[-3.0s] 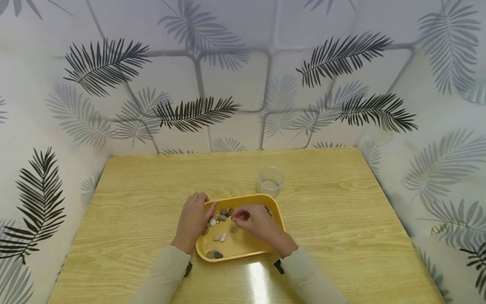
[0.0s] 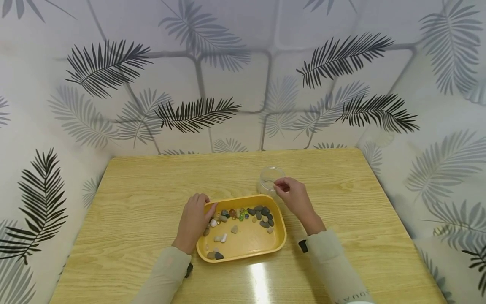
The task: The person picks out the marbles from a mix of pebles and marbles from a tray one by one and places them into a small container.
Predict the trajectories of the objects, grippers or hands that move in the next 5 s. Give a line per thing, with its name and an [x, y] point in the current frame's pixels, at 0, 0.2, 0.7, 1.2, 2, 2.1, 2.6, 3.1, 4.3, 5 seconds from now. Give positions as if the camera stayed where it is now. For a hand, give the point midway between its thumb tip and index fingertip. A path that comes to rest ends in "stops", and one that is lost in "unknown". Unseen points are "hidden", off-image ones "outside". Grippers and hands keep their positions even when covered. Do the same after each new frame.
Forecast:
blue marble: [247, 216] [247, 216] [247, 216] [247, 216] [247, 216] [247, 216] [246, 217] hidden [242, 212] [253, 197]
right hand: [273, 183] [271, 185] [260, 195] [251, 206] [248, 212] [247, 212] [247, 212] [245, 213] [243, 209] [254, 194]

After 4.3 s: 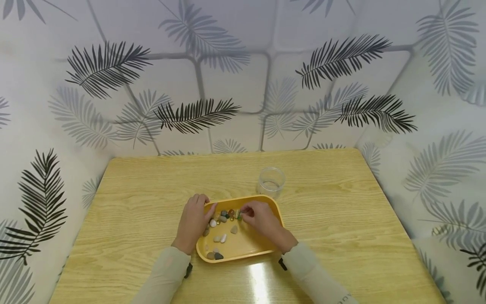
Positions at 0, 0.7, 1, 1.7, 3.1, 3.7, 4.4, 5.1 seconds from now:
blue marble: [241, 212] [253, 197] [261, 188] [273, 181] [278, 185] stops
right hand: [243, 209] [253, 194] [262, 186] [271, 179] [278, 179] [269, 185] [257, 198] [250, 206]

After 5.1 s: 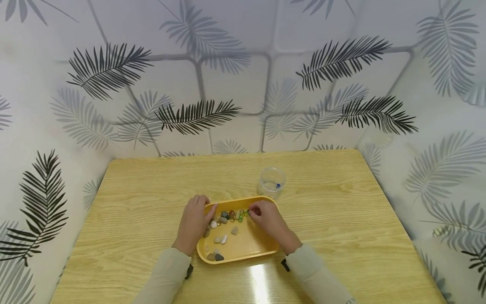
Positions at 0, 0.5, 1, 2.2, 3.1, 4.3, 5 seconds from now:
yellow-green glass marble: [246, 214] [246, 214] [245, 214] [244, 215] [249, 206] [274, 183] hidden
right hand: [250, 207] [248, 210] [247, 209] [246, 210] [250, 201] [272, 181] [273, 181]

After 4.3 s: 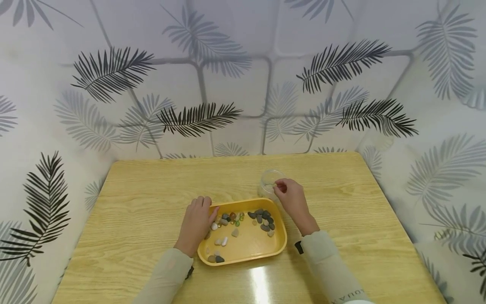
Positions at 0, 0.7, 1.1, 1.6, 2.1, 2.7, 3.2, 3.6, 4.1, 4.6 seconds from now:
right hand: [273, 183] [274, 183] [272, 185] [260, 193] [249, 204] [242, 215] [238, 217] stops

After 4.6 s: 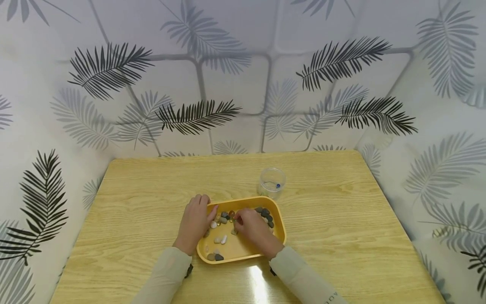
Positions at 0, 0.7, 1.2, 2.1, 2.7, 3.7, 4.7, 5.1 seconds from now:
green marble: [235, 220] [236, 218] [247, 206] [274, 184] [275, 184] hidden [272, 181] [272, 181]
right hand: [237, 216] [240, 213] [248, 203] [272, 183] [274, 182] [272, 184] [251, 202] [247, 208]

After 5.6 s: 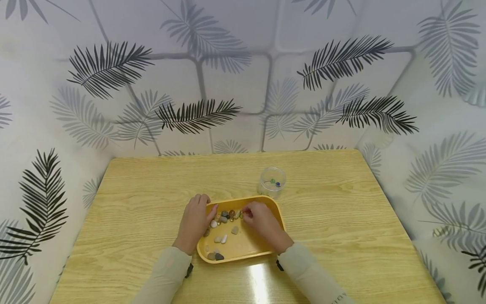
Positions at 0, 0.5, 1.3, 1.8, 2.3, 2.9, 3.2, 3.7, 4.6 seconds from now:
yellow-green glass marble: [241, 215] [241, 215] [241, 215] [241, 215] [240, 215] [242, 211] [246, 205] [260, 192] [277, 184]
right hand: [245, 209] [244, 211] [243, 211] [242, 211] [243, 211] [244, 205] [246, 202] [259, 190] [275, 182]

